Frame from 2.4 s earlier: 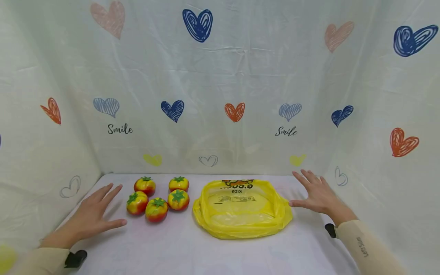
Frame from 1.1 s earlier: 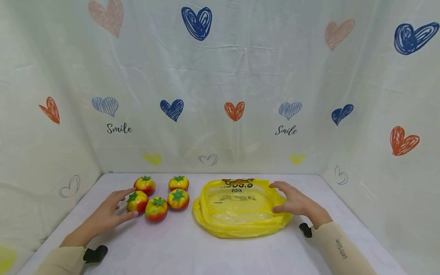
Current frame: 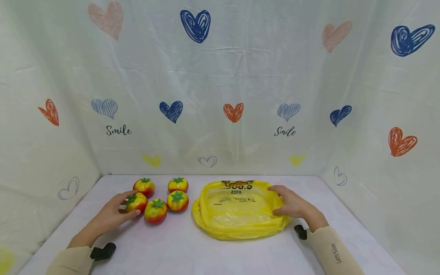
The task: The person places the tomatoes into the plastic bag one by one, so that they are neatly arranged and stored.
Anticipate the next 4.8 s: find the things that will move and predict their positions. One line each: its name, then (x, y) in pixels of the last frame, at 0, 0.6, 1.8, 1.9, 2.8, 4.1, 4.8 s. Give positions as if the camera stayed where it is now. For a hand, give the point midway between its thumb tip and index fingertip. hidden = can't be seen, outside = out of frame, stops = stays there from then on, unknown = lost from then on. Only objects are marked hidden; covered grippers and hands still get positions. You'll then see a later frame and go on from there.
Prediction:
red and yellow tomato: (136, 203) (135, 204) (130, 201) (129, 199) (132, 197) (151, 200) (171, 204)
left hand: (134, 205) (134, 205) (129, 201) (129, 200) (132, 196) (153, 202) (173, 206)

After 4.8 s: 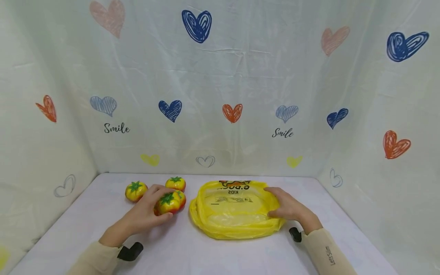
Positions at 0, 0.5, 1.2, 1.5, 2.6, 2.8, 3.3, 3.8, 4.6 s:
red and yellow tomato: (169, 203) (186, 199) (204, 193) (212, 191) (243, 192) (246, 193) (250, 193) (254, 195) (254, 195)
left hand: (170, 205) (188, 202) (206, 195) (214, 193) (246, 195) (250, 196) (254, 197) (258, 198) (258, 198)

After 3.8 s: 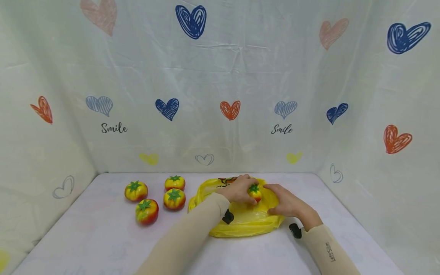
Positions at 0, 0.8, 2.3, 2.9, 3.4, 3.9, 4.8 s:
left hand: (258, 196) (258, 195) (256, 193) (242, 199) (223, 203) (205, 209) (173, 207)

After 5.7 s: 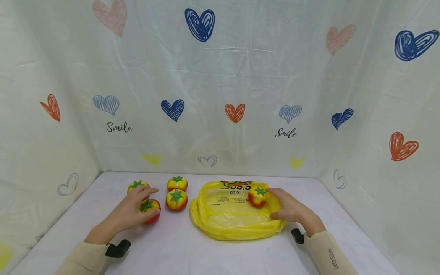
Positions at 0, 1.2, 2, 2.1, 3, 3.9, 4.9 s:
red and yellow tomato: (150, 211) (149, 211) (149, 211) (149, 211) (153, 207) (161, 208) (166, 208)
left hand: (154, 204) (150, 212) (151, 213) (151, 213) (155, 209) (163, 209) (168, 210)

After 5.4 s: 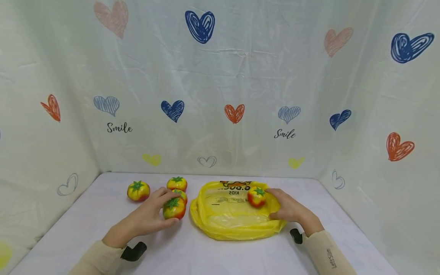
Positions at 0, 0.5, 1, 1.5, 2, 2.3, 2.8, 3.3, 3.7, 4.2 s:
red and yellow tomato: (174, 209) (183, 202) (196, 199) (209, 197) (218, 196) (222, 194) (231, 190) (236, 193) stops
left hand: (177, 210) (186, 204) (200, 202) (213, 200) (222, 198) (226, 197) (234, 194) (239, 197) stops

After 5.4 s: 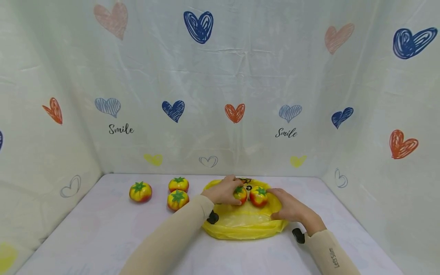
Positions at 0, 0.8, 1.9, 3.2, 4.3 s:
left hand: (242, 196) (241, 195) (225, 192) (198, 203) (173, 194)

